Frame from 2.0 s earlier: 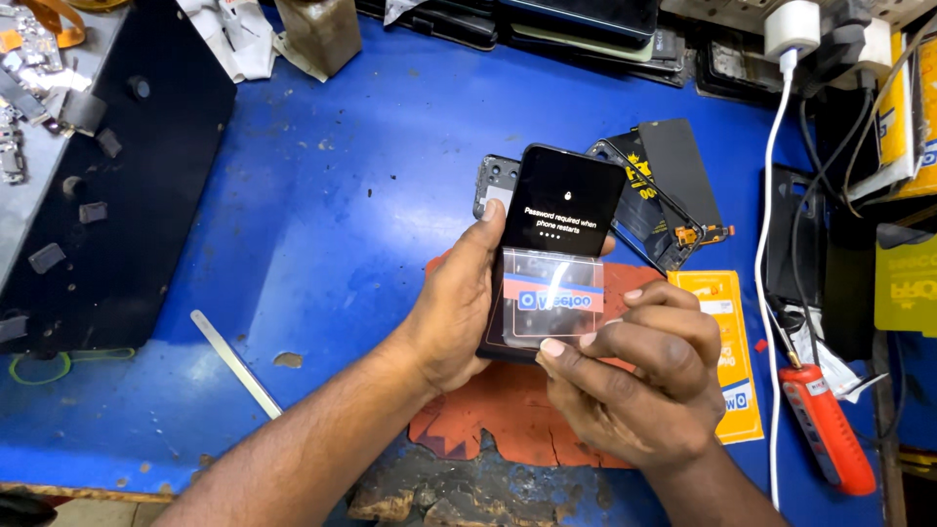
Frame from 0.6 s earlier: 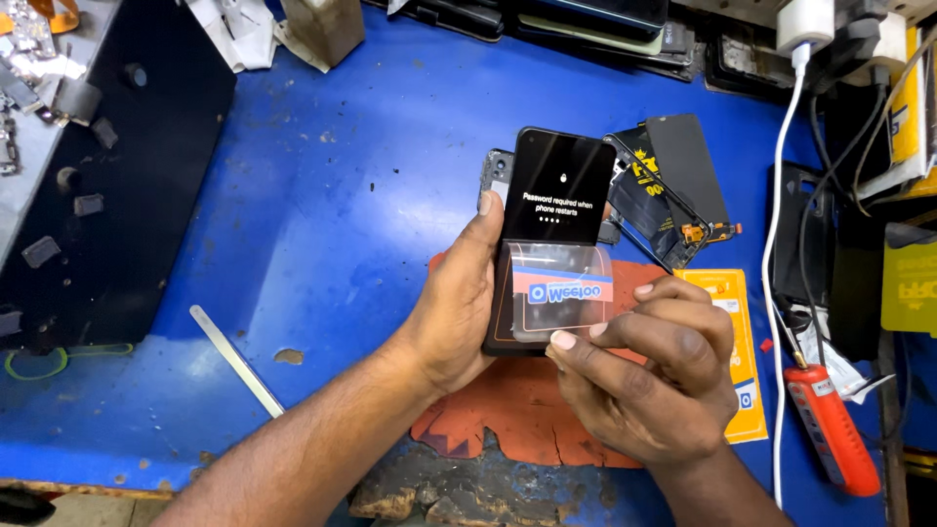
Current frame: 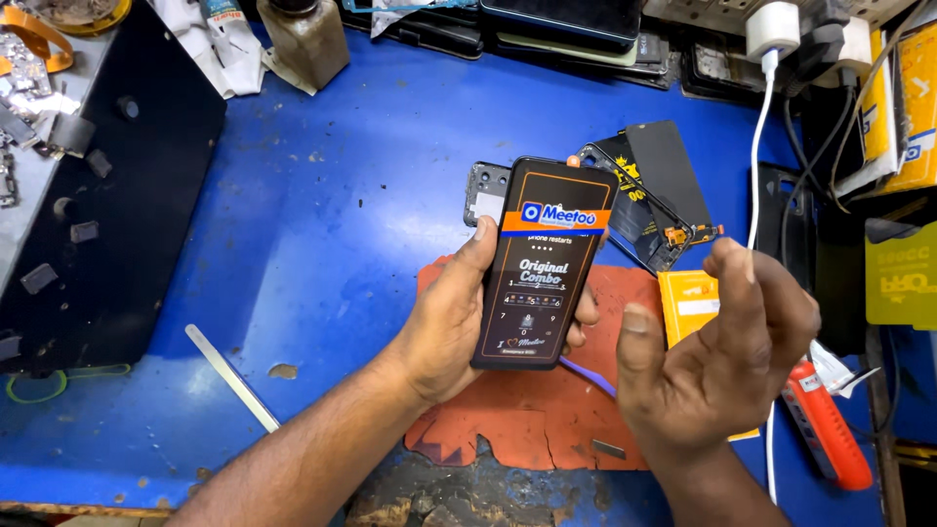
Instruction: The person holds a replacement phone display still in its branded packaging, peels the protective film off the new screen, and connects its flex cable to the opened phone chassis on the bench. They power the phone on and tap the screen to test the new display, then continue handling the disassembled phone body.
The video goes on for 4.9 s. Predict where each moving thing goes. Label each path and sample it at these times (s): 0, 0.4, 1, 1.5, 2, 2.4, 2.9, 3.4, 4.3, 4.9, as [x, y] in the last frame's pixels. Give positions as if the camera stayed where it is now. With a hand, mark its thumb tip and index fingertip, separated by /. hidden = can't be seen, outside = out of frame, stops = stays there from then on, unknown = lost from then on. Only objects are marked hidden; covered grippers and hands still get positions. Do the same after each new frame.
black smartphone: [543, 263] [545, 266] [577, 305] [583, 318] [582, 319] [585, 332] [562, 299] [507, 240] [518, 250] [508, 242]
clear Meetoo-branded protective film: [543, 263] [545, 266] [577, 305] [583, 318] [582, 319] [585, 332] [562, 299] [507, 240] [518, 250] [508, 242]
left hand: [477, 216]/[580, 251] [476, 217]/[583, 247] [523, 260]/[589, 307] [539, 271]/[599, 338] [538, 271]/[596, 341] [550, 279]/[610, 347] [500, 239]/[601, 293] [429, 205]/[543, 220] [439, 212]/[549, 228] [431, 210]/[544, 226]
right hand: [632, 298]/[731, 258] [622, 289]/[677, 241] [570, 306]/[607, 227] [612, 282]/[624, 260] [621, 283]/[622, 256] [665, 256]/[634, 273] [669, 256]/[625, 235] [553, 303]/[568, 223] [541, 309]/[566, 226] [543, 315]/[562, 218]

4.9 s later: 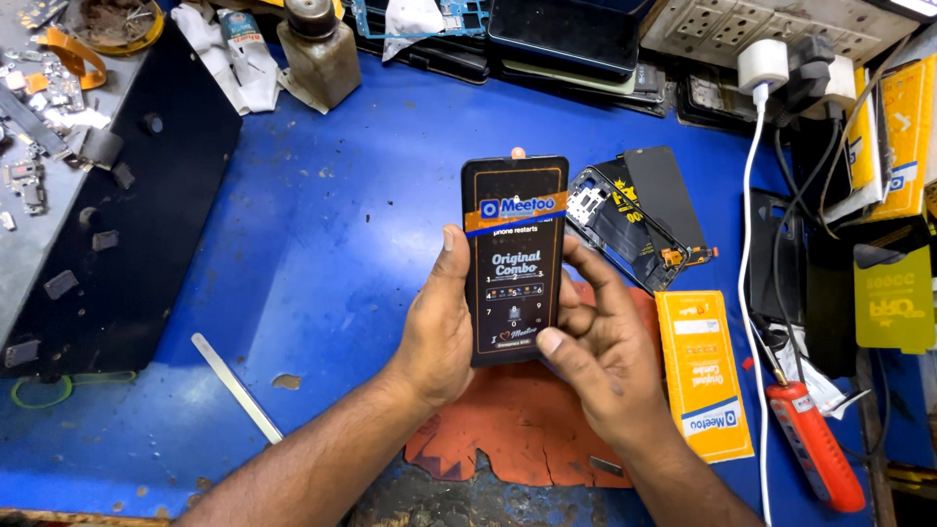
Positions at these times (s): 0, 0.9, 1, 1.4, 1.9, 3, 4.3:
black smartphone: [514, 261] [509, 255] [509, 256] [515, 254] [516, 252] [499, 246] [516, 259]
clear Meetoo-branded protective film: [514, 261] [509, 255] [509, 256] [515, 254] [516, 252] [499, 246] [516, 259]
left hand: [440, 228]/[548, 246] [430, 223]/[554, 231] [429, 220]/[554, 230] [433, 222]/[560, 231] [436, 221]/[560, 229] [428, 213]/[547, 222] [446, 225]/[553, 236]
right hand: [546, 332]/[566, 239] [526, 368]/[561, 248] [523, 368]/[563, 246] [523, 360]/[571, 238] [525, 357]/[571, 239] [530, 348]/[519, 324] [521, 353]/[519, 303]

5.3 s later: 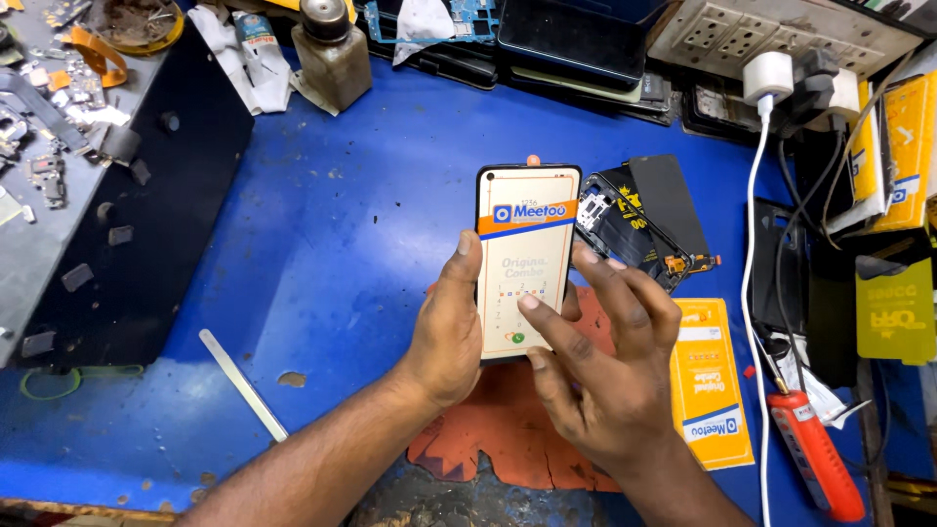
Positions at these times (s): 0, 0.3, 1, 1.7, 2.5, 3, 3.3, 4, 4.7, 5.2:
black smartphone: [526, 263] [527, 266] [515, 255] [522, 260] [502, 246] [506, 247] [517, 256] [562, 297] [515, 256] [518, 258]
clear Meetoo-branded protective film: [526, 263] [527, 266] [515, 255] [522, 260] [502, 246] [506, 247] [517, 256] [562, 297] [515, 256] [518, 258]
left hand: [455, 233]/[552, 244] [460, 236]/[548, 242] [451, 219]/[561, 233] [452, 225]/[548, 226] [434, 209]/[553, 223] [439, 216]/[539, 218] [452, 222]/[556, 234] [520, 268]/[578, 289] [452, 224]/[546, 224] [455, 223]/[552, 230]
right hand: [534, 347]/[530, 303] [507, 366]/[506, 311] [562, 345]/[544, 311] [536, 364]/[503, 332] [565, 361]/[537, 340] [562, 361]/[535, 337] [574, 348]/[554, 323] [584, 330]/[618, 262] [568, 359]/[537, 322] [562, 359]/[528, 327]

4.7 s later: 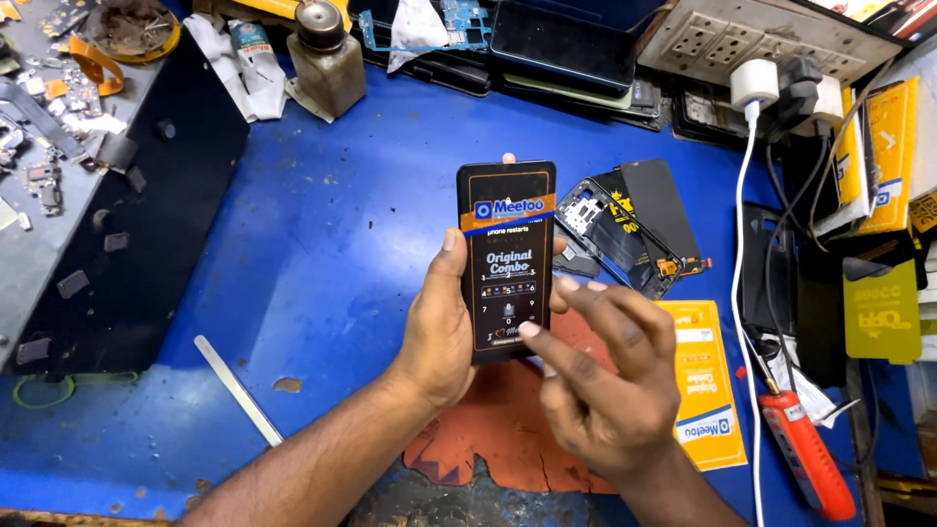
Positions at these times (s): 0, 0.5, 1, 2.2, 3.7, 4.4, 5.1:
left hand: [447, 229]/[539, 229] [449, 229]/[544, 235] [441, 225]/[542, 233] [449, 230]/[551, 243] [454, 237]/[552, 247] [447, 231]/[543, 242] [445, 226]/[552, 244]
right hand: [561, 361]/[530, 325] [555, 361]/[522, 329] [568, 357]/[536, 319] [533, 353]/[514, 316] [527, 350]/[522, 296] [538, 359]/[513, 330] [564, 351]/[540, 322]

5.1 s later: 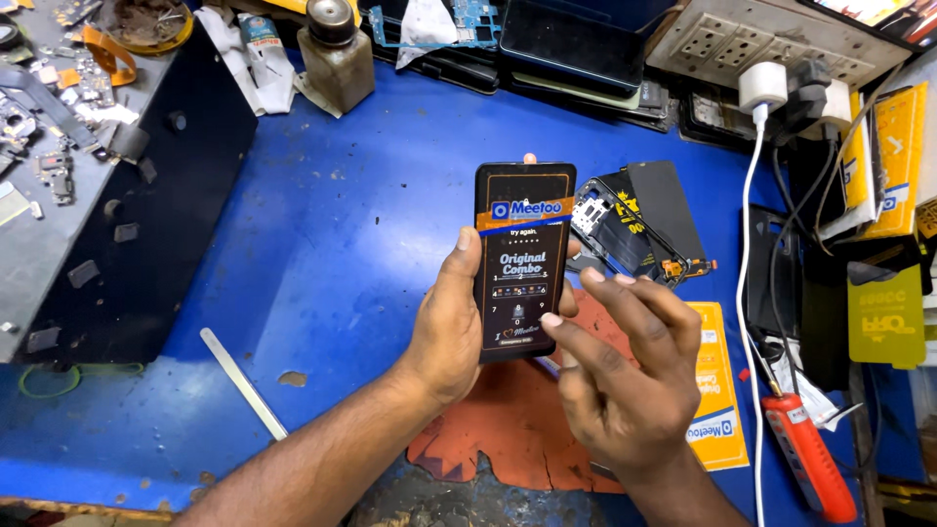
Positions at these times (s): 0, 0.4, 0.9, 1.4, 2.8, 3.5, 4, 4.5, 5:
left hand: [457, 223]/[563, 242] [460, 225]/[564, 246] [462, 229]/[564, 247] [468, 235]/[558, 250] [466, 231]/[564, 252] [459, 226]/[565, 243] [450, 220]/[539, 218] [455, 227]/[548, 223] [457, 226]/[550, 228]
right hand: [573, 350]/[550, 320] [575, 343]/[555, 319] [566, 344]/[545, 317] [547, 349]/[533, 311] [559, 345]/[544, 303] [582, 338]/[559, 311] [557, 373]/[522, 342] [578, 354]/[547, 324] [578, 354]/[549, 321]

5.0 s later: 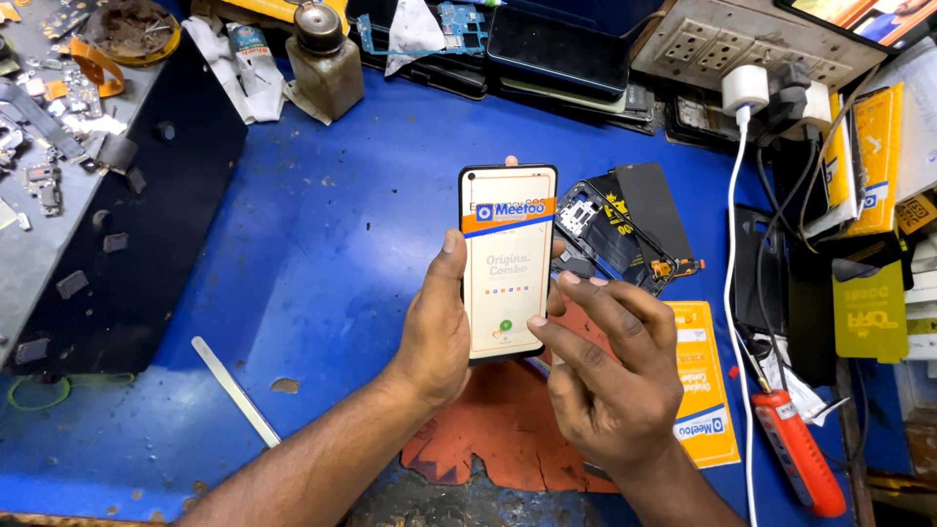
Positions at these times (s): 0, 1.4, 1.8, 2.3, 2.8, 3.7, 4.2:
black smartphone: [507, 263] [516, 269] [555, 307] [550, 300] [493, 256] stops
clear Meetoo-branded protective film: [507, 263] [516, 269] [555, 307] [550, 300] [493, 256] stops
left hand: [446, 230]/[538, 230] [454, 237]/[542, 233] [513, 279]/[575, 307] [507, 265]/[577, 294] [427, 216]/[535, 223] stops
right hand: [567, 353]/[538, 321] [515, 355]/[521, 301] [542, 340]/[582, 268] [590, 327]/[623, 267] [543, 353]/[528, 327] [559, 350]/[541, 326] [572, 362]/[534, 333]

